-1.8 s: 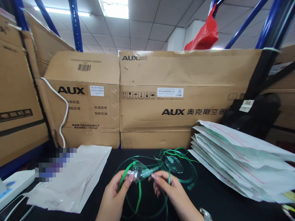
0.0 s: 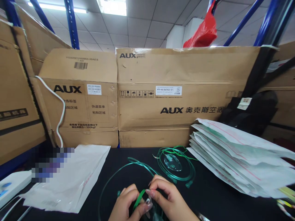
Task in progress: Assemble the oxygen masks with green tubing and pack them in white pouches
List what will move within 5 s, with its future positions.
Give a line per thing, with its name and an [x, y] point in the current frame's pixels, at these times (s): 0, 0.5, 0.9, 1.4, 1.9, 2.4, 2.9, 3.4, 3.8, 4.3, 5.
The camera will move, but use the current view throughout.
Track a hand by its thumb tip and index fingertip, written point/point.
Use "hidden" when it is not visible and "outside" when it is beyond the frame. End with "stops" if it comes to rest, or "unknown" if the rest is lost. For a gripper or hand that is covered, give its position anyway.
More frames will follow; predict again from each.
clear oxygen mask with green tubing: [151, 209] [150, 209] [151, 211] [151, 210] [151, 206] [149, 202] [136, 179] [136, 182] [140, 182] [128, 169] [122, 164]
left hand: [149, 200]/[142, 213] [146, 198]/[139, 209] [151, 207]/[146, 213] [149, 200]/[145, 209] [148, 196]/[144, 205] [146, 195]/[144, 201] [131, 173]/[132, 173] [132, 174]/[132, 178] [138, 181]/[139, 185] [122, 167]/[125, 163] [115, 167]/[117, 160]
right hand: [147, 189]/[151, 199] [146, 192]/[148, 199] [147, 196]/[151, 200] [145, 193]/[148, 197] [146, 185]/[146, 196] [149, 181]/[144, 183] [168, 160]/[167, 155] [167, 162]/[164, 159] [167, 162]/[164, 160] [170, 160]/[169, 159] [164, 176]/[170, 176]

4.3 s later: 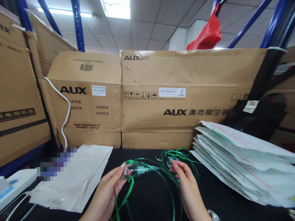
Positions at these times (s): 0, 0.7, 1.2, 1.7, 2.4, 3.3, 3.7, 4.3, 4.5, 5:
clear oxygen mask with green tubing: [131, 170] [125, 166] [125, 164] [141, 175] [158, 201] [166, 187] [164, 195] [161, 199] [161, 197] [166, 202]
left hand: [125, 168]/[128, 164] [118, 168]/[120, 161] [119, 167]/[121, 161] [137, 182]/[135, 174] [144, 190]/[145, 188] [126, 175]/[128, 173] [137, 176]/[147, 204] [125, 169]/[127, 164] [118, 166]/[121, 159] [118, 162]/[122, 159]
right hand: [174, 163]/[172, 162] [167, 179]/[173, 179] [161, 181]/[160, 176] [160, 169]/[156, 172] [158, 173]/[153, 170] [174, 164]/[170, 157] [173, 167]/[168, 160] [169, 169]/[162, 163] [169, 168]/[162, 162] [160, 173]/[153, 167]

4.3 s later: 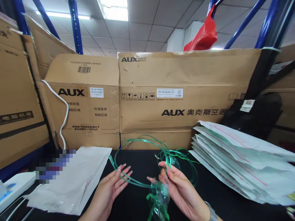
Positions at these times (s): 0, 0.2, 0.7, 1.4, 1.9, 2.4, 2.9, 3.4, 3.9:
clear oxygen mask with green tubing: [159, 200] [159, 197] [164, 203] [165, 204] [162, 209] [165, 218] [163, 212] [167, 212] [164, 211]
left hand: [123, 170]/[126, 165] [116, 167]/[119, 161] [116, 163]/[120, 161] [122, 164]/[124, 171] [114, 158]/[119, 168] [124, 165]/[127, 176] [122, 165]/[124, 174] [124, 167]/[130, 167] [129, 171]/[135, 177]
right hand: [167, 169]/[160, 163] [167, 168]/[160, 163] [157, 174]/[151, 168] [158, 174]/[156, 174] [163, 166]/[164, 178] [159, 171]/[158, 178] [166, 161]/[163, 167] [168, 159]/[164, 164] [173, 157]/[167, 165]

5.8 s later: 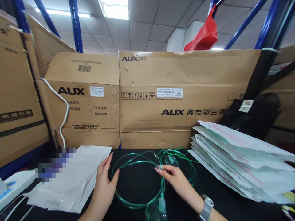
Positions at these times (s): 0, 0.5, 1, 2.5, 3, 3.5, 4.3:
clear oxygen mask with green tubing: [157, 212] [143, 207] [117, 196] [142, 192] [122, 181] [88, 166] [126, 199]
left hand: [119, 168]/[115, 155] [147, 211]/[149, 206] [127, 165]/[129, 171] unknown
right hand: [156, 170]/[156, 171] [152, 186]/[145, 179] [196, 147]/[196, 149] [160, 173]/[159, 182] [158, 193]/[157, 190] [195, 144]/[194, 148] [162, 162]/[166, 168]

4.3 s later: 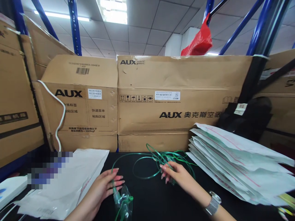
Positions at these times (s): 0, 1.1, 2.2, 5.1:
clear oxygen mask with green tubing: [124, 204] [135, 217] [132, 199] [130, 216]
left hand: [120, 171]/[120, 169] [126, 181]/[127, 179] [126, 180]/[133, 190] [115, 166]/[118, 163]
right hand: [160, 166]/[164, 172] [159, 197]/[157, 197] [156, 179]/[168, 152] outside

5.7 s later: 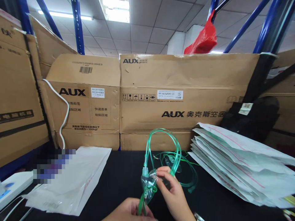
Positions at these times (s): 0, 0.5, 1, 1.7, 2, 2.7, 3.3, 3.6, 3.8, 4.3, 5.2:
clear oxygen mask with green tubing: [149, 183] [144, 199] [138, 201] [135, 205] [137, 207] [143, 207] [159, 177] [156, 177] [154, 180] [174, 169] [166, 183]
white pouch: [74, 179] [74, 179] [74, 179] [74, 179] [74, 179] [74, 179] [74, 179] [77, 179] [77, 175] [108, 167] [103, 166]
left hand: [155, 218]/[152, 220] [138, 183]/[137, 198] [138, 185]/[136, 199] [133, 183]/[130, 193] [137, 182]/[136, 193] [133, 183]/[130, 194] [94, 168]/[98, 166] [103, 169]/[98, 161] [99, 165]/[100, 159] [107, 179]/[113, 171] [124, 182]/[126, 173]
right hand: [156, 176]/[154, 175] [150, 190]/[146, 188] outside/[130, 207] unknown

